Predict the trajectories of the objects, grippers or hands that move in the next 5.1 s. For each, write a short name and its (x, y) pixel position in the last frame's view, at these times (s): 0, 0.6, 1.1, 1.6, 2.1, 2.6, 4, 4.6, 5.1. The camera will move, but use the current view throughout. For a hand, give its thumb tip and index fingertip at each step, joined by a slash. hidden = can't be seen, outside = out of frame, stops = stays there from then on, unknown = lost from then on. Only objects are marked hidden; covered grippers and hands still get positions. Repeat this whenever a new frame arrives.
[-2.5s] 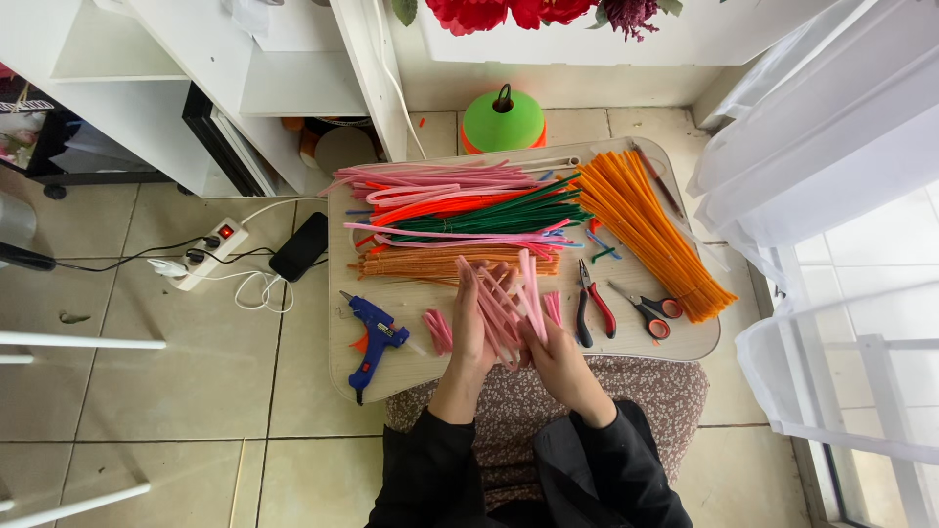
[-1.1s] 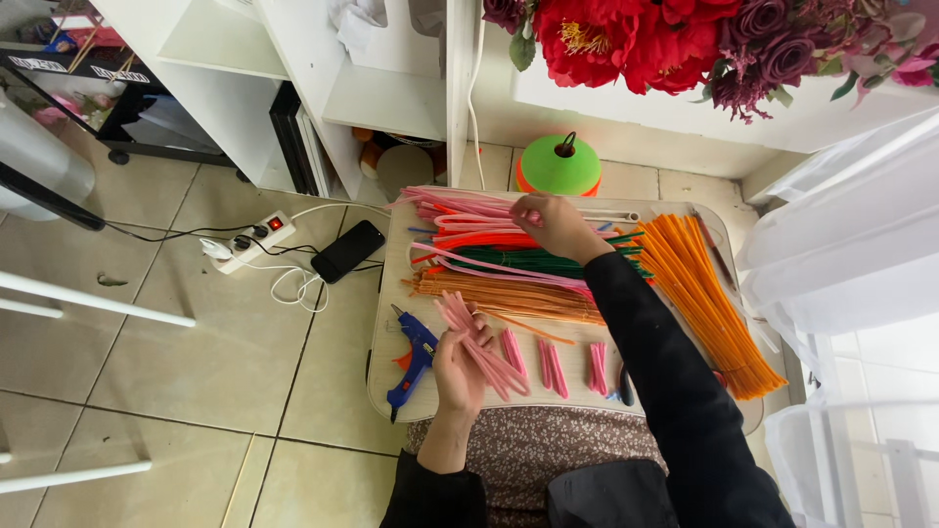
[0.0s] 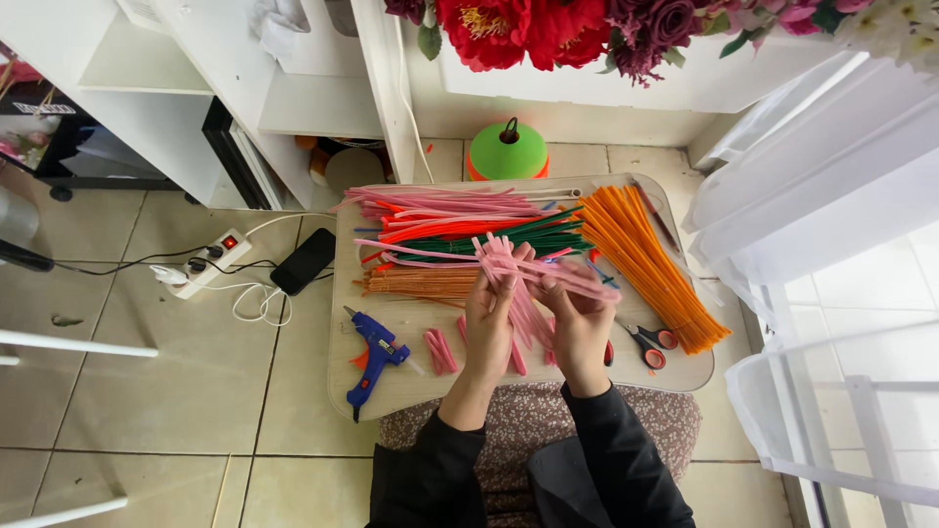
bunch of folded pink pipe cleaners: (514, 298) (535, 318) (526, 318) (535, 326) (538, 336) (522, 318) (516, 331) (522, 331) (613, 336)
pink pipe cleaner: (565, 276) (585, 326) (624, 281) (590, 303) (582, 311) (638, 282) hidden hidden hidden
left hand: (519, 275)/(509, 243) (547, 297)/(542, 276) (530, 299)/(530, 275) (543, 308)/(546, 294) (557, 336)/(556, 318) (533, 314)/(545, 296) (490, 284)/(499, 273) (483, 282)/(507, 271) (457, 281)/(476, 284)
right hand: (545, 277)/(560, 262) (557, 352)/(560, 303) (602, 300)/(591, 293) (559, 317)/(557, 320) (548, 341)/(551, 340) (611, 304)/(600, 293) (587, 388)/(569, 373) (529, 356)/(538, 358) (594, 344)/(598, 353)

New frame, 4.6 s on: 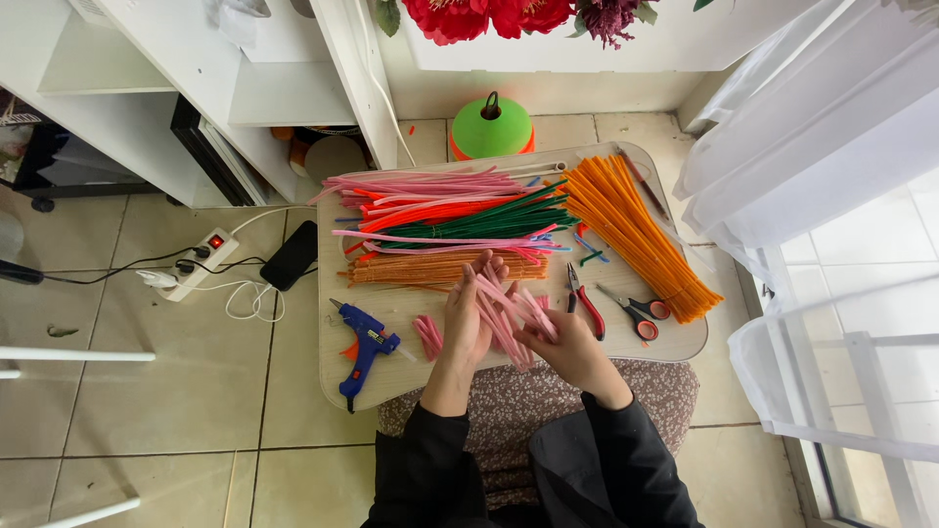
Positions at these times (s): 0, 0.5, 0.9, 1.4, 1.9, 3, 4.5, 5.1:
bunch of folded pink pipe cleaners: (508, 312) (598, 312) (499, 319) (522, 338) (577, 310) (629, 210) stops
left hand: (464, 265)/(489, 252) (439, 265)/(458, 267) (440, 269)/(476, 257) (490, 273)/(511, 269) (507, 300)/(543, 293) (520, 317)/(532, 304) (519, 326)/(532, 319) (520, 329)/(533, 324)
right hand: (515, 337)/(525, 338) (579, 321)/(584, 330) (507, 347)/(520, 354) (501, 341)/(503, 358) (564, 297)/(563, 307) (639, 233)/(662, 219) (745, 191)/(735, 184) (651, 231)/(665, 219)

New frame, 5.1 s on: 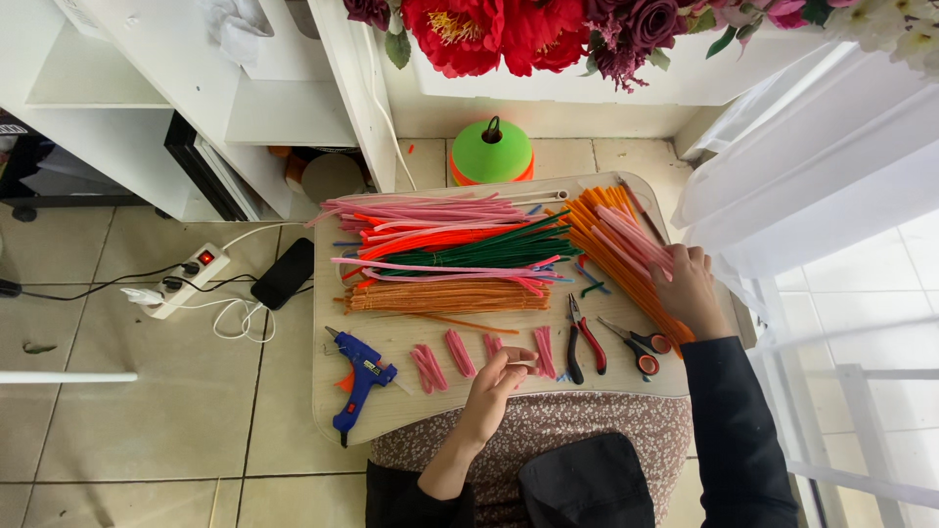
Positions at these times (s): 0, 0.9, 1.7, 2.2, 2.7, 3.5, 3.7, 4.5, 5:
pink pipe cleaner: hidden (421, 229) (486, 271) (470, 311) (472, 331) (494, 348) (500, 354) (507, 353) (508, 341)
left hand: (523, 367)/(536, 361) (491, 383)/(504, 382) (415, 292)/(411, 262) (446, 287)/(470, 266) (466, 290)/(494, 282) (492, 304)/(516, 295) (497, 308)/(524, 298) (508, 308)/(533, 307) (510, 304)/(529, 308)
right hand: (652, 265)/(666, 252) (435, 229)/(437, 226) (480, 268)/(497, 264) (475, 304)/(481, 295) (472, 329)/(472, 319) (495, 321)/(476, 318) (500, 331)/(493, 337) (505, 337)/(503, 342) (504, 343)/(501, 345)

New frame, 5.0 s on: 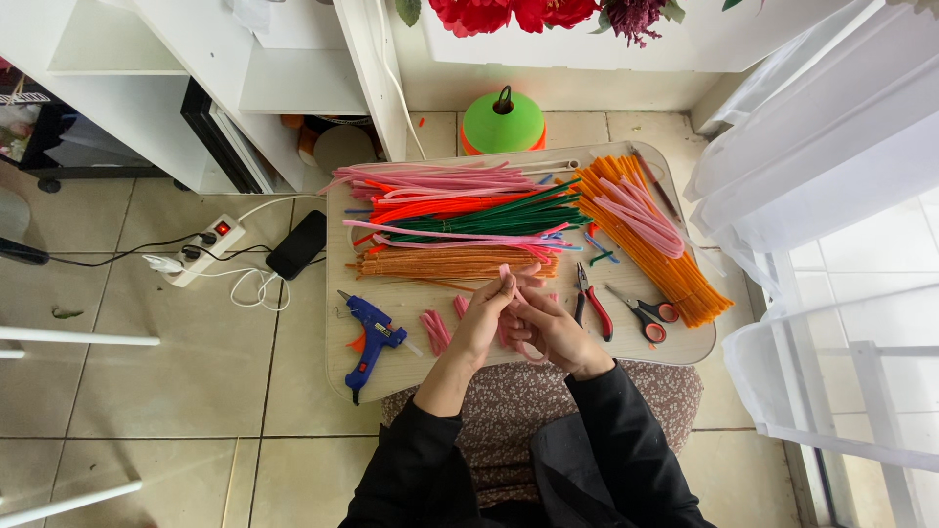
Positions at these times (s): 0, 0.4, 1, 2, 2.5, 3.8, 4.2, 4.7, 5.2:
pink pipe cleaner: hidden hidden hidden hidden (433, 153) (664, 225) (534, 290) (527, 301) (537, 306)
left hand: (517, 265)/(536, 270) (516, 262)/(536, 278) (510, 253)/(536, 262) (419, 274)/(443, 271) (417, 288)/(443, 290) (433, 224)/(358, 227) (461, 246)/(465, 217) (519, 261)/(543, 244) (541, 266)/(559, 254)
right hand: (510, 302)/(507, 304) (528, 300)/(525, 319) (541, 327)/(547, 300) (511, 182)/(502, 173) (454, 160)/(447, 161) (719, 251)/(726, 253) (592, 278)/(607, 261) (529, 294)/(533, 288) (552, 269)/(527, 277)

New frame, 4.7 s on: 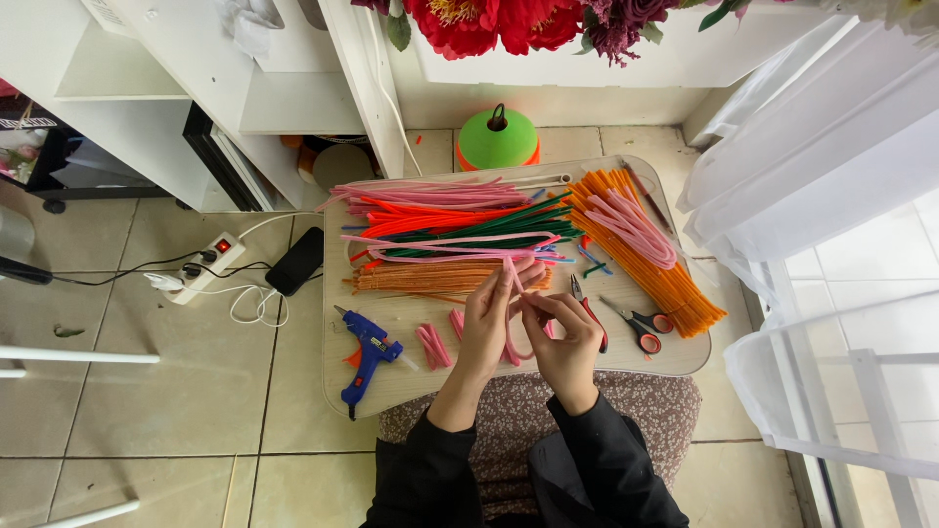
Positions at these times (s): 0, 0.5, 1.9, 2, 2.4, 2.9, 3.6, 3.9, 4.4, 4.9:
pink pipe cleaner: (516, 311) (527, 315) (528, 309) (523, 305) (642, 197) hidden hidden hidden hidden hidden
pink pipe cleaner: (481, 238) (481, 238) (481, 238) (481, 238) (481, 238) (488, 238) (562, 272) (567, 320) (560, 341) (549, 393)
left hand: (508, 272)/(532, 254) (530, 276)/(548, 265) (520, 282)/(539, 277) (511, 278)/(531, 271) (461, 254)/(469, 239) (465, 242)/(465, 230) (516, 300)/(519, 296) (523, 333)/(529, 328) (477, 313)/(463, 299) (519, 327)/(498, 293)
right hand: (519, 304)/(523, 298) (541, 279)/(517, 288) (537, 353)/(532, 347) (544, 346)/(533, 348) (657, 228)/(665, 231) (551, 281)/(546, 274) (620, 254)/(603, 251) (636, 280)/(612, 269) (671, 309)/(662, 292) (588, 316)/(565, 308)

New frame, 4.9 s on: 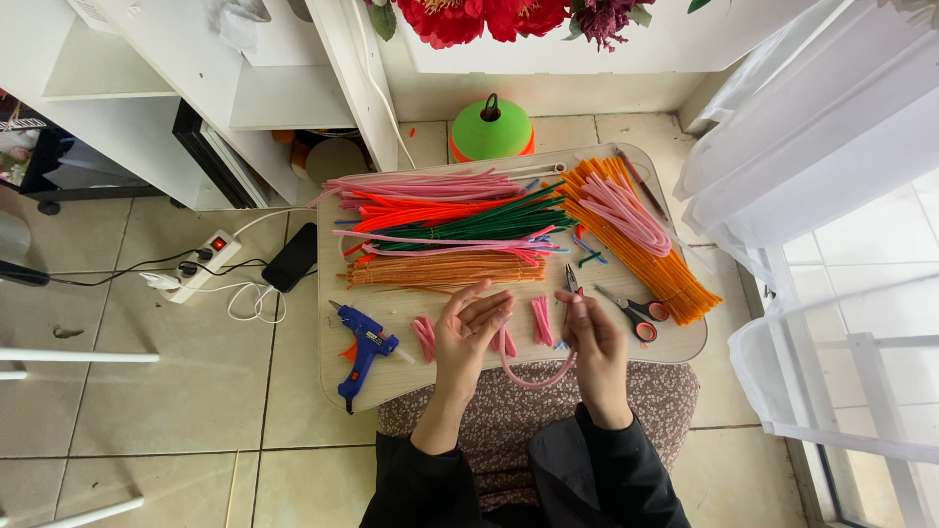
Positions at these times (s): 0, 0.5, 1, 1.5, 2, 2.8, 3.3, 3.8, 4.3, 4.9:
pink pipe cleaner: (537, 381) (519, 367) (521, 361) (512, 320) (507, 318) (499, 305) (628, 185) hidden hidden hidden
pink pipe cleaner: hidden hidden hidden hidden hidden hidden hidden hidden (430, 189) (465, 287)
left hand: (509, 317)/(488, 283) (522, 314)/(502, 276) (522, 308)/(483, 272) (510, 292)/(463, 259) (488, 271)/(446, 256) (459, 278)/(431, 280) (442, 284)/(421, 290) (445, 293)/(439, 287) (438, 296)/(435, 293) (415, 263)/(415, 245)
right hand: (578, 304)/(556, 297) (517, 329)/(530, 324) (527, 315)/(499, 317) (522, 338)/(509, 341) (534, 365)/(518, 362) (530, 349)/(532, 336) (663, 223)/(671, 219) (489, 190)/(484, 182) (450, 186)/(452, 185) (544, 305)/(532, 302)

